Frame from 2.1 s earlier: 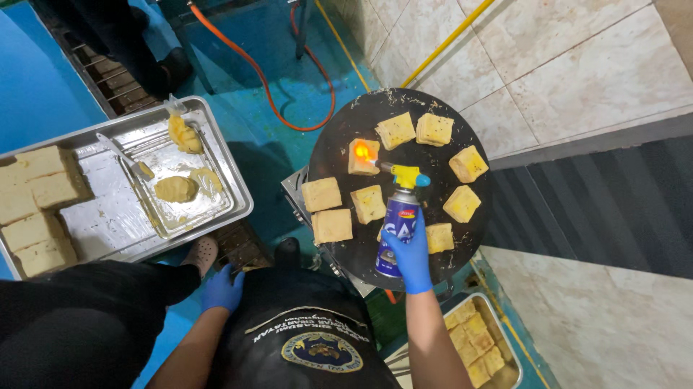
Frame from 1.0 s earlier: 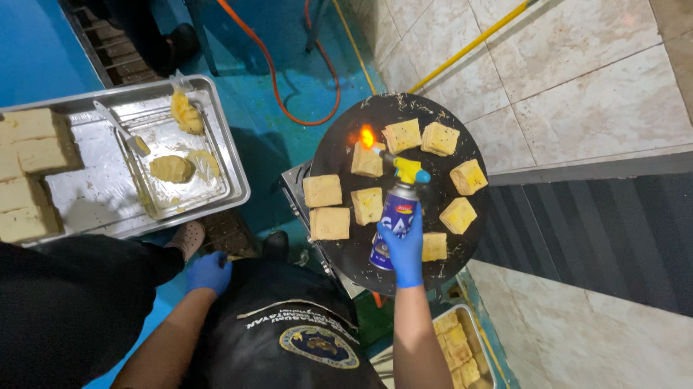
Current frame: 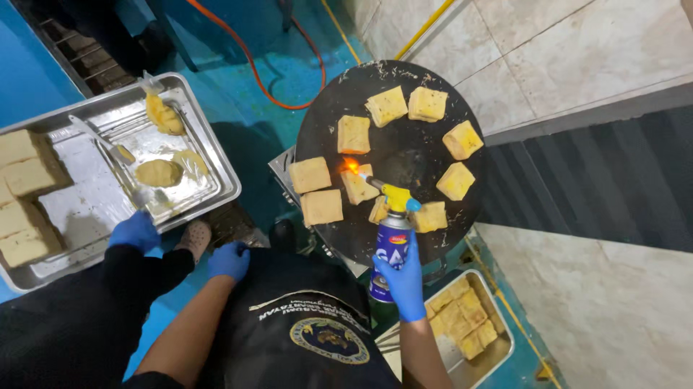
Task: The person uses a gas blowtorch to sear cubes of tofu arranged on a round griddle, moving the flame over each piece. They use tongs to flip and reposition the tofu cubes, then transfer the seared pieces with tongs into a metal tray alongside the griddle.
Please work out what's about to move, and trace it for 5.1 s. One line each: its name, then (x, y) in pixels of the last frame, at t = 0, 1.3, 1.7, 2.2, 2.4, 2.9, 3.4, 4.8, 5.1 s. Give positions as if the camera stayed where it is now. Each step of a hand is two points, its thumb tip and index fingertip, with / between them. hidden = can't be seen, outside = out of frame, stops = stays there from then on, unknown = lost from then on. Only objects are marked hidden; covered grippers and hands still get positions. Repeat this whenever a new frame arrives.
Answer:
gas blowtorch with blue canister and yellow head: (392, 243) (405, 256) (403, 263) (391, 270) (389, 251) (405, 271) (401, 246) (387, 305) (370, 300)
left hand: (251, 249)/(247, 244) (241, 250)/(236, 244) (242, 244)/(238, 240) (255, 241)/(252, 238) (258, 237)/(255, 234) (253, 241)/(249, 238) (247, 225)/(242, 231) (375, 333)/(381, 307) (366, 326)/(373, 301)
right hand: (376, 259)/(402, 230) (385, 273)/(414, 244) (384, 277)/(413, 250) (372, 291)/(405, 256) (371, 275)/(402, 238) (386, 289)/(417, 255) (383, 264)/(414, 232) (362, 323)/(411, 309) (348, 326)/(397, 310)

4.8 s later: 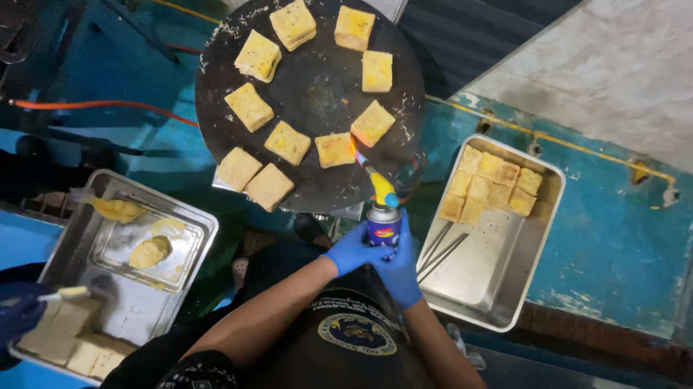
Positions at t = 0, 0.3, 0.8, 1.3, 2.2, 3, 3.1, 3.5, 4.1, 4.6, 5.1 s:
gas blowtorch with blue canister and yellow head: (383, 221) (367, 228) (425, 291) (440, 374) outside outside outside hidden hidden hidden hidden
metal tongs: (439, 252) (439, 252) (439, 252) (439, 252) (439, 252) (439, 252) (439, 252) (441, 251) (460, 263) (382, 197) (373, 170)
tofu cube: (336, 149) (336, 149) (336, 149) (336, 149) (336, 149) (336, 149) (336, 149) (336, 149) (336, 149) (336, 149) (326, 132)
left hand: (388, 251)/(386, 227) (377, 251)/(374, 227) (418, 317)/(419, 283) outside/(450, 377) outside (337, 270)/(326, 244) (338, 281)/(329, 262) (320, 307)/(305, 284) (339, 295)/(324, 270) (350, 217)/(346, 198) (337, 162)/(332, 134)
right hand: (367, 252)/(402, 210) (359, 262)/(391, 220) (444, 317)/(458, 313) outside outside outside outside (426, 246)/(456, 254) (449, 263)/(452, 271) (384, 210)/(384, 216) (372, 177)/(371, 191)

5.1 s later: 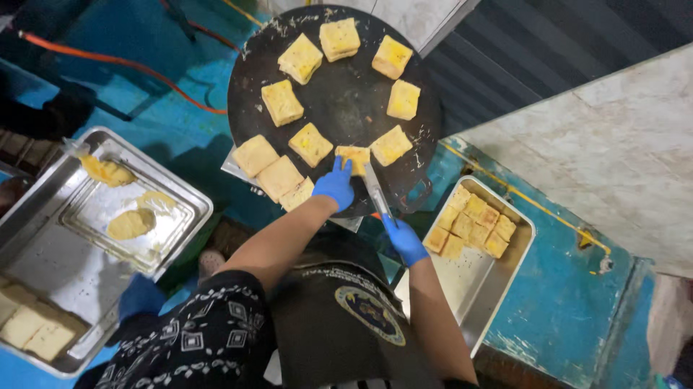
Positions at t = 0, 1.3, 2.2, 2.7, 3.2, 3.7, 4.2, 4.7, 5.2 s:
metal tongs: (380, 201) (413, 198) (418, 172) (413, 199) (430, 197) (443, 127) (438, 122) (426, 113) (423, 119)
tofu cube: (391, 146) (391, 146) (388, 141) (385, 162) (388, 153) stops
tofu cube: (404, 99) (404, 99) (404, 99) (404, 99) (404, 99) (404, 99) (404, 99) (392, 105) (385, 106)
left hand: (348, 187)/(348, 159) (361, 179)/(360, 156) (367, 149)/(367, 125) (371, 172)/(365, 149) (381, 172)/(369, 151) (359, 226)/(352, 206) (311, 250)/(300, 234) (283, 255)/(274, 239) (279, 258)/(273, 245)
right hand: (381, 209)/(375, 221) (414, 202)/(409, 213) (436, 197)/(438, 170) (441, 231)/(437, 200) (452, 228)/(454, 200) (451, 137)/(450, 148) (450, 127)/(448, 138) (439, 119)/(443, 128) (433, 127)/(430, 131)

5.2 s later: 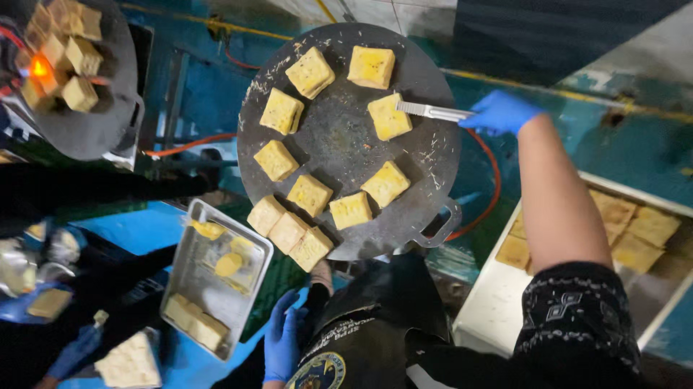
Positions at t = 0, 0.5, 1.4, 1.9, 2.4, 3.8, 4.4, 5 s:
metal tongs: (446, 113) (468, 117) (475, 130) (427, 84) (422, 81) (395, 117) (337, 105) (363, 62)
tofu cube: (390, 117) (393, 123) (398, 128) stops
tofu cube: (371, 67) (371, 67) (371, 67) (371, 67) (357, 57) (377, 80) stops
tofu cube: (310, 72) (310, 72) (310, 72) (310, 72) (310, 72) (310, 72) (304, 67) (331, 38)
left hand: (292, 311)/(292, 295) (338, 288)/(336, 272) (338, 272)/(333, 257) (336, 281)/(328, 266) (336, 284)/(329, 270) (334, 276)/(330, 263) (300, 315)/(296, 312) (300, 312)/(297, 310)
right hand: (455, 124)/(461, 126) (502, 118)/(474, 103) (482, 149)/(482, 145) (428, 89)/(438, 100) (421, 83)/(425, 93) (414, 138)/(423, 113) (330, 112)/(338, 119) (389, 103)/(383, 59)

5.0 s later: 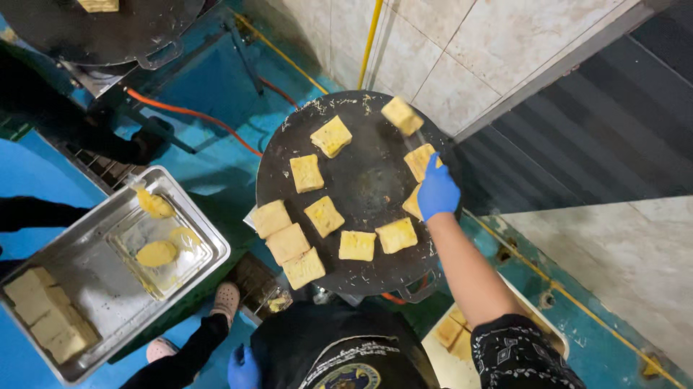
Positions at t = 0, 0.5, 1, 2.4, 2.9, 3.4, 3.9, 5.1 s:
metal tongs: (423, 146) (383, 167) (357, 168) (362, 175) (358, 182) (350, 182) (353, 162) (329, 216)
tofu cube: (402, 116) (383, 135) stops
tofu cube: (331, 136) (331, 136) (331, 136) (341, 141) stops
tofu cube: (306, 173) (306, 173) (306, 173) (306, 173) (306, 173) (306, 173) (303, 153) (315, 172)
left hand: (247, 334)/(238, 331) (232, 318)/(228, 314) (218, 310)/(214, 305) (213, 293)/(207, 287) (202, 323)/(198, 318) (209, 334)/(204, 328) (215, 322)/(208, 316) (226, 292)/(225, 288)
right hand: (426, 182)/(438, 152) (381, 192)/(391, 182) (355, 178)/(355, 178) (360, 195)/(363, 187) (368, 197)/(368, 188) (364, 189)/(368, 186) (374, 177)/(372, 155) (343, 240)/(354, 227)

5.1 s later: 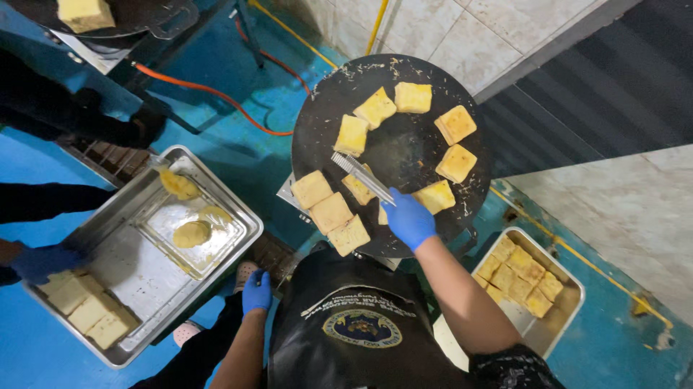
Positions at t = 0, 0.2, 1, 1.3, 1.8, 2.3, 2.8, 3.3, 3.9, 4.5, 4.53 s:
metal tongs: (368, 180) (409, 183) (411, 178) (416, 181) (401, 197) (408, 190) (403, 219) (457, 245) (441, 349) (449, 355) (449, 355)
left hand: (269, 262)/(265, 259) (268, 266)/(262, 263) (261, 278)/(253, 275) (267, 274)/(261, 271) (285, 265)/(278, 262) (273, 269)/(270, 269) (285, 266)/(279, 264) (296, 273)/(290, 274) (317, 272)/(311, 272) (392, 349)/(395, 341) (397, 357)/(399, 349)
right hand: (386, 202)/(393, 189) (424, 207)/(428, 201) (425, 181)/(426, 172) (437, 190)/(438, 175) (423, 217)/(431, 197) (429, 210)/(434, 194) (422, 243)/(426, 217) (445, 278)/(462, 273) (426, 355)/(423, 357) outside outside

